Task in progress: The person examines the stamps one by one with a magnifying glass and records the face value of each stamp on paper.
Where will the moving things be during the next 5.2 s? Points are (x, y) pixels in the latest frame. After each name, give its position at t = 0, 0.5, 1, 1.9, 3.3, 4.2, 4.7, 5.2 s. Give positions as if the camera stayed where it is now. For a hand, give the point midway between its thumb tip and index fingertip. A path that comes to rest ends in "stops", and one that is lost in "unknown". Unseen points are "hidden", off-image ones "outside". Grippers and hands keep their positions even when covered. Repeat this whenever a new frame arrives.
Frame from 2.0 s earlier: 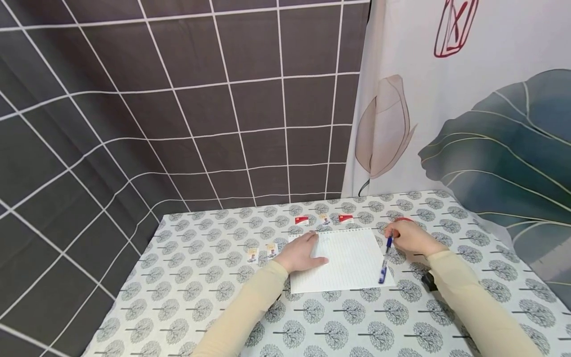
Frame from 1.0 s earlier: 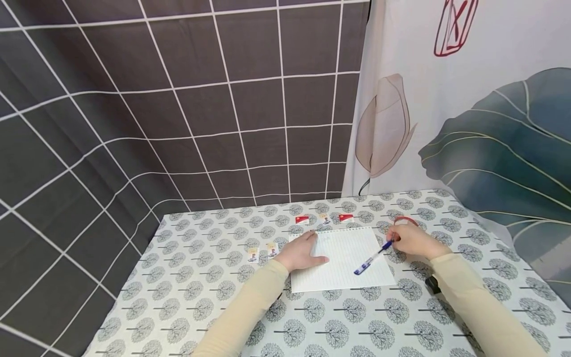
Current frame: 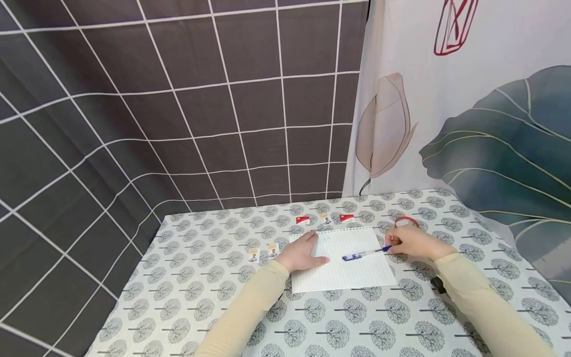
blue ballpoint pen: (367, 253) (365, 240) (366, 215) (380, 198) (373, 217) (355, 222) stops
right hand: (393, 252) (393, 243) (393, 228) (382, 223) (359, 228) (345, 233) stops

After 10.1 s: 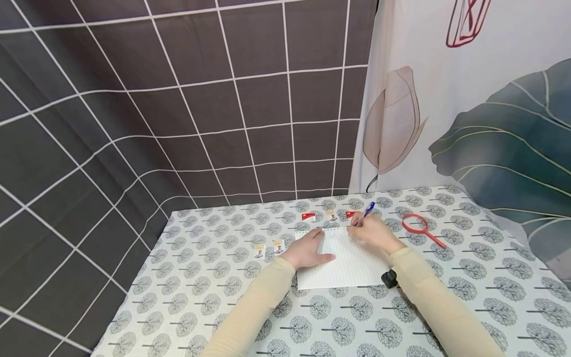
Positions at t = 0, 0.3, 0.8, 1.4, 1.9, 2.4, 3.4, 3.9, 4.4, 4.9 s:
blue ballpoint pen: (364, 215) (365, 215) (366, 214) (366, 214) (367, 215) (373, 216) (389, 229) (391, 247) (402, 254) (404, 261)
right hand: (355, 231) (356, 230) (358, 229) (358, 229) (358, 230) (363, 226) (378, 227) (386, 229) (396, 238) (398, 242)

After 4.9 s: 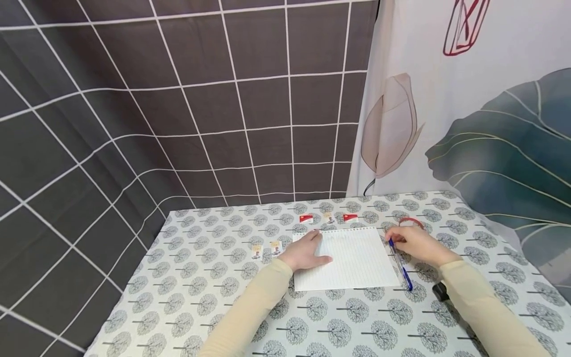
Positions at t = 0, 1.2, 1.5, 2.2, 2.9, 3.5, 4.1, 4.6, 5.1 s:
right hand: (395, 245) (394, 246) (394, 245) (416, 241) (435, 245) (443, 254) (439, 252) (438, 250) (436, 246)

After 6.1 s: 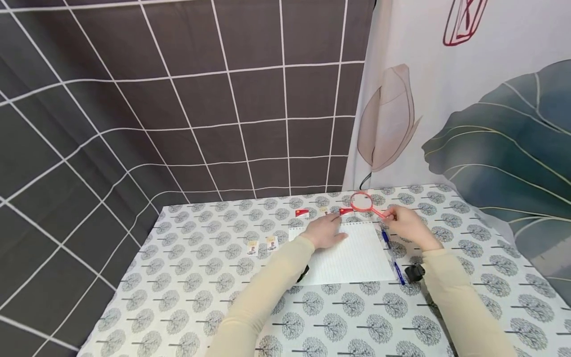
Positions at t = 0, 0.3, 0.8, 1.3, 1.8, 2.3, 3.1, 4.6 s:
red magnifying glass: (372, 209) (363, 213) (358, 219) (357, 220) (357, 222) (356, 222) (359, 215) (416, 220)
right hand: (388, 221) (379, 224) (374, 228) (373, 230) (372, 233) (371, 233) (375, 225) (434, 233)

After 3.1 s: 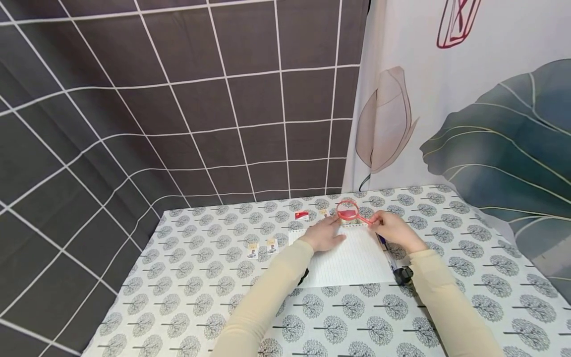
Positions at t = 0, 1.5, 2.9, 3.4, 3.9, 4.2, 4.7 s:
red magnifying glass: (358, 216) (415, 222) (416, 233) (416, 235) (411, 230) stops
right hand: (375, 227) (433, 234) (433, 246) (433, 245) (432, 238) (427, 232) (411, 232)

